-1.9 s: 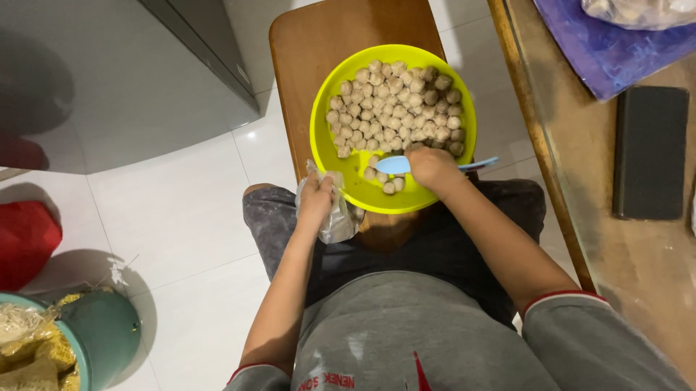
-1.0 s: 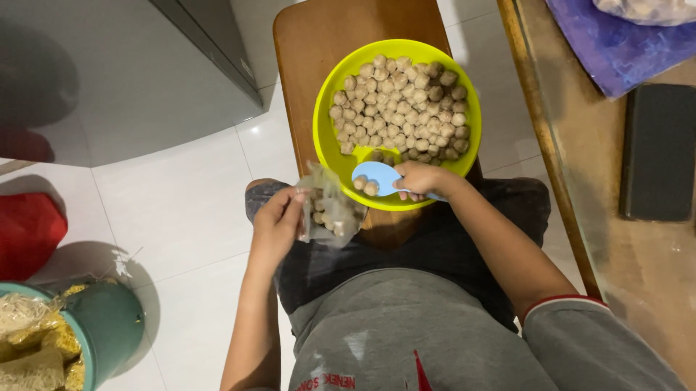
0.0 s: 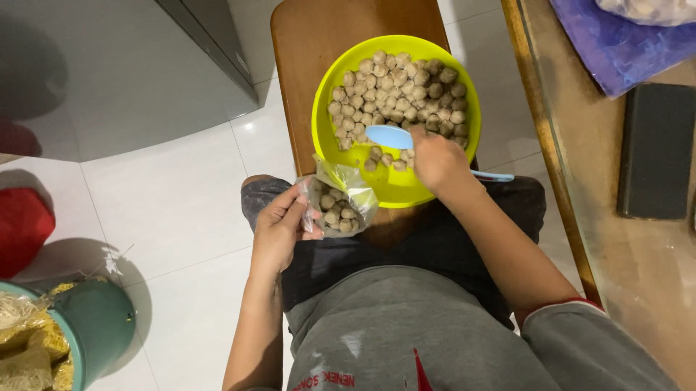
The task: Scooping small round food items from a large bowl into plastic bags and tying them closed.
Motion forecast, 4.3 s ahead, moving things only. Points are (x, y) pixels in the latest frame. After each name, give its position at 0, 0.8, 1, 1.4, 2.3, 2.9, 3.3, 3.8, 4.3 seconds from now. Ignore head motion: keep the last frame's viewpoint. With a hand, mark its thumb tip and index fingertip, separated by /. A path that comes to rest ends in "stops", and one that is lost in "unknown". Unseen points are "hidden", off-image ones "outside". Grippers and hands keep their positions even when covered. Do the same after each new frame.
light blue plastic spoon: (396, 138) (377, 169) (367, 173) (367, 173) (365, 158) (391, 132) (385, 136) (387, 151) (396, 178)
right hand: (422, 146)/(419, 137) (391, 179)/(393, 172) (386, 189)/(384, 165) (383, 184)/(381, 170) (389, 173)/(376, 158) (416, 148)/(402, 125) (401, 152)/(397, 133) (414, 156)/(397, 144) (413, 172)/(405, 172)

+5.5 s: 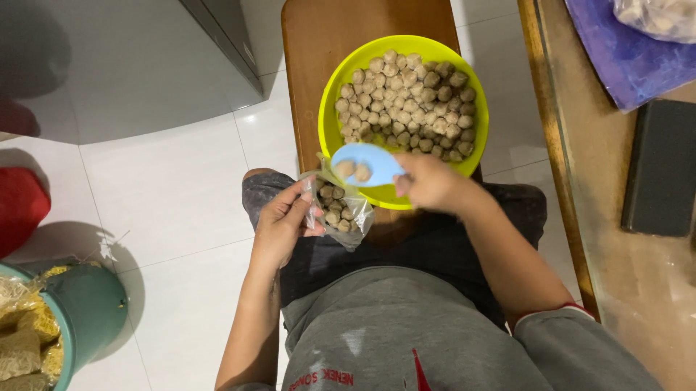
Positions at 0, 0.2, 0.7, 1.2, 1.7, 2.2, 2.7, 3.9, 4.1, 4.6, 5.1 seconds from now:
light blue plastic spoon: (374, 166) (364, 169) (381, 122) (371, 121) (388, 134) (383, 109) (382, 109) (391, 123) (395, 127) (394, 123) (392, 144)
left hand: (308, 194)/(311, 180) (307, 194)/(309, 180) (306, 195)/(309, 180) (307, 195)/(310, 179) (306, 199)/(308, 184) (340, 184)/(324, 180) (341, 173)/(338, 175) stops
right hand: (402, 179)/(389, 165) (390, 190)/(378, 165) (407, 133)/(388, 113) (390, 121)/(372, 109) (408, 135)/(405, 133) (406, 111)/(405, 109) (402, 105)/(396, 103) (410, 134)/(410, 130) (415, 126)/(414, 126) (415, 135)/(413, 126) (405, 155)/(408, 142)

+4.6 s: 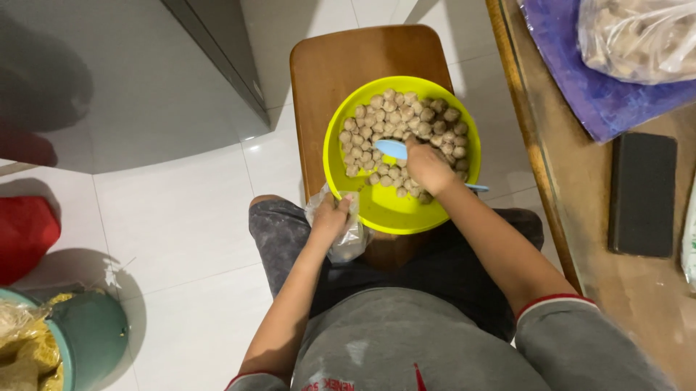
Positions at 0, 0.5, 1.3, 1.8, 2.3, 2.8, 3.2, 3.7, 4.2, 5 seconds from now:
light blue plastic spoon: (395, 150) (394, 170) (381, 198) (384, 186) (389, 163) (378, 174) (401, 181) (407, 192) (396, 210) (389, 200)
left hand: (348, 194)/(342, 199) (348, 194)/(342, 199) (348, 205)/(338, 204) (318, 214)/(320, 206) stops
right hand: (414, 160)/(412, 152) (406, 179)/(408, 167) (388, 203)/(391, 195) (392, 200)/(386, 198) (390, 185)/(399, 160) (399, 183)/(384, 164) (419, 179)/(420, 183) (424, 188)/(425, 190) (413, 208)/(401, 209) (398, 209)/(396, 211)

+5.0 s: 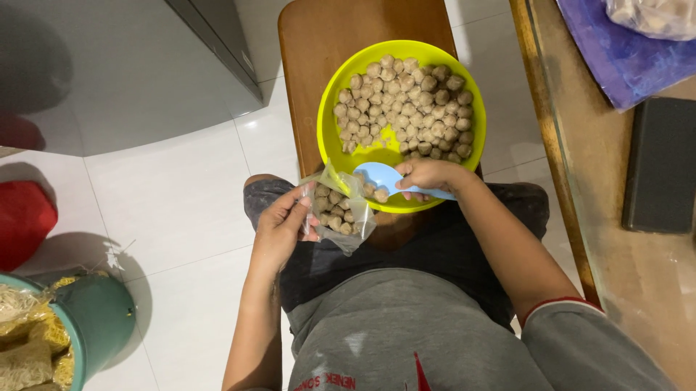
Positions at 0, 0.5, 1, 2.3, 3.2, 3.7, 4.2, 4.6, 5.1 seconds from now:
light blue plastic spoon: (387, 179) (390, 162) (360, 169) (353, 106) (363, 123) (391, 110) (384, 134) (375, 137) (355, 133)
left hand: (307, 199)/(311, 187) (308, 198)/(312, 186) (306, 198)/(311, 186) (357, 187)/(342, 198) (350, 181)/(343, 192) (355, 175)/(343, 181) (353, 176)/(342, 180) (353, 175)/(339, 177) (355, 174)/(337, 177)
right hand: (397, 189)/(394, 190) (404, 172)/(401, 175) (386, 187)/(371, 160) (384, 107)/(363, 91) (379, 114)/(368, 103) (415, 118)/(411, 103) (401, 147)/(405, 133) (384, 146)/(384, 146) (365, 141)/(369, 139)

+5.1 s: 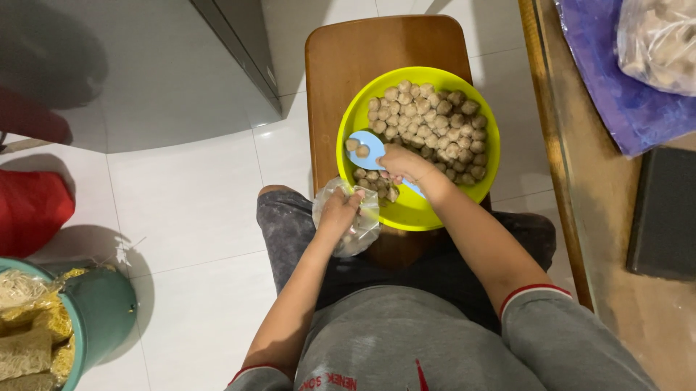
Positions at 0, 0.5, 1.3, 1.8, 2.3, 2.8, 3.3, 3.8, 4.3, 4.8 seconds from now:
light blue plastic spoon: (371, 152) (377, 158) (408, 156) (403, 172) (392, 134) stops
small clear plastic bag of meatballs: (352, 223) (344, 222) (345, 228) (350, 230) (353, 235) (374, 242) (411, 261) (402, 251) (414, 248) (406, 244)
large yellow-green plastic bowl: (419, 149) (418, 146) (418, 146) (418, 146) (418, 146) (418, 146) (418, 146) (409, 121) (407, 114) (407, 114)
left hand: (367, 191)/(349, 192) (327, 201)/(332, 199) (319, 216)/(321, 205) (322, 221)/(324, 209) (328, 228)/(332, 223) (347, 248)/(344, 247) (381, 267)/(379, 266) (384, 254)/(382, 252) (384, 244)/(382, 234) (390, 230)/(389, 208)
right hand: (378, 160)/(382, 157) (386, 170)/(385, 167) (421, 178)/(426, 167) (419, 208)/(415, 174) (370, 223)/(379, 228) (402, 256)/(401, 251) (445, 259)/(448, 252) (421, 199)/(423, 202) (462, 241)/(460, 249) (431, 236)/(434, 217)

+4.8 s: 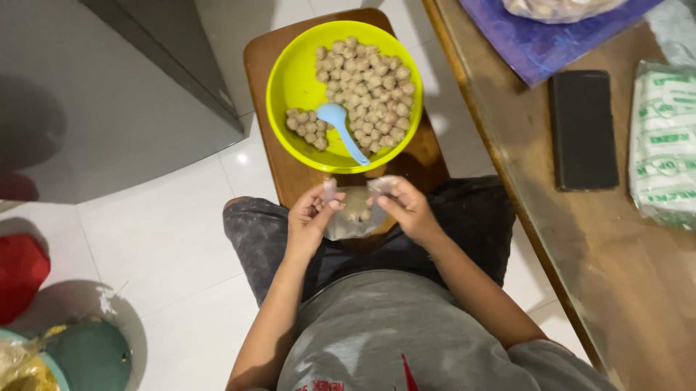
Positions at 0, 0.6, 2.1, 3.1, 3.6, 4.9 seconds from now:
left hand: (337, 203)/(331, 182) (357, 215)/(360, 209) (346, 216)/(349, 214) (357, 247)/(337, 196) (349, 232)/(347, 199) (345, 221)/(347, 209)
right hand: (375, 200)/(375, 181) (355, 217)/(346, 202) (356, 215)/(358, 219) (362, 237)/(367, 183) (361, 229)/(342, 195) (355, 214)/(345, 206)

